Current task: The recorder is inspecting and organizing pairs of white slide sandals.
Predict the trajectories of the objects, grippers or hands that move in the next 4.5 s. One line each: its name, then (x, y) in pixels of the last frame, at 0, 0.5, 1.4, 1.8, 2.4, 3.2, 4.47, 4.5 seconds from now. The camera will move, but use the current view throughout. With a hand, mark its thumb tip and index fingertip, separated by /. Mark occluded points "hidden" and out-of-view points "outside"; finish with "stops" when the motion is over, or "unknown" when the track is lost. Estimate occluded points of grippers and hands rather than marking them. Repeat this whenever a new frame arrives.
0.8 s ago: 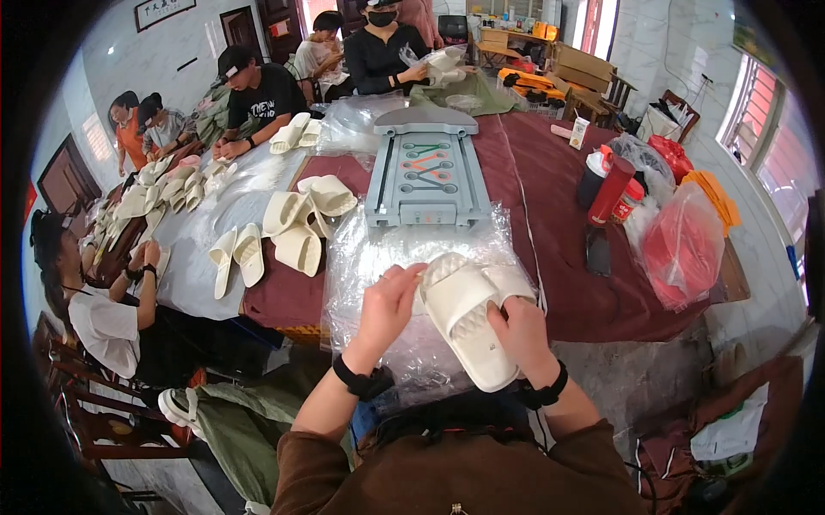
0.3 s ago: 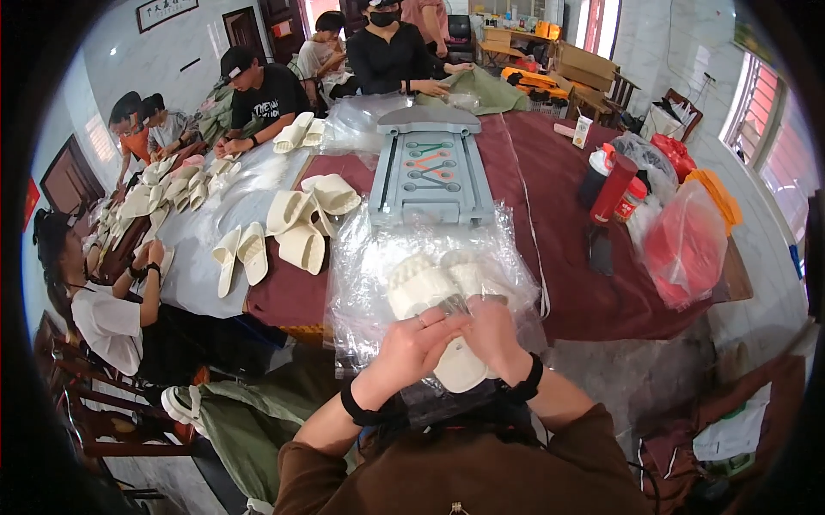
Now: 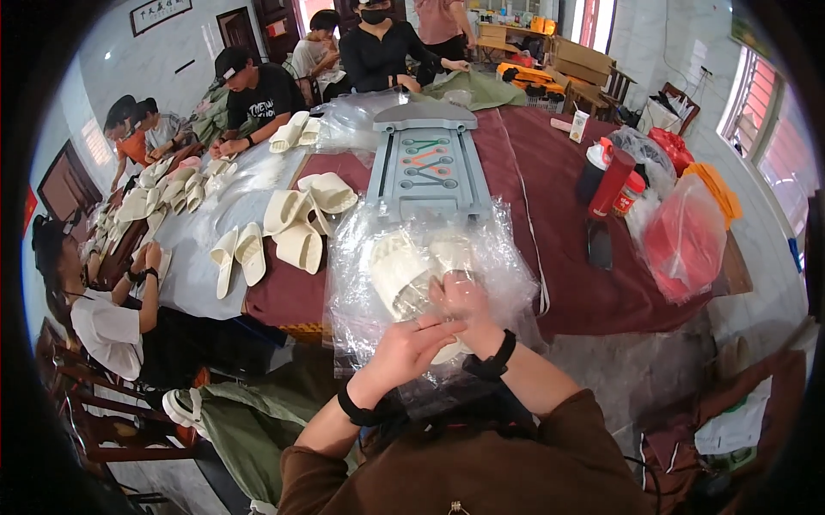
pair of white slide sandals: (421, 283) (429, 266) (433, 269) (416, 289) (428, 257) (417, 277) stops
clear plastic bag: (432, 283) (422, 279) (427, 288) (427, 285) (427, 289) (426, 294) (427, 313) (428, 312)
left hand: (449, 340)/(465, 324) (444, 362)/(464, 346) (383, 322)/(385, 279) (371, 288)/(412, 280) (394, 336)/(435, 330) (344, 328)/(387, 352) (377, 358)/(381, 347) (376, 353)/(379, 345)
right hand: (431, 283)/(447, 290) (434, 276)/(448, 288) (447, 260)/(459, 274) (434, 281)/(447, 294) (430, 257)/(442, 255) (482, 325)/(468, 306) (498, 338)/(492, 333) (498, 334)/(494, 329)

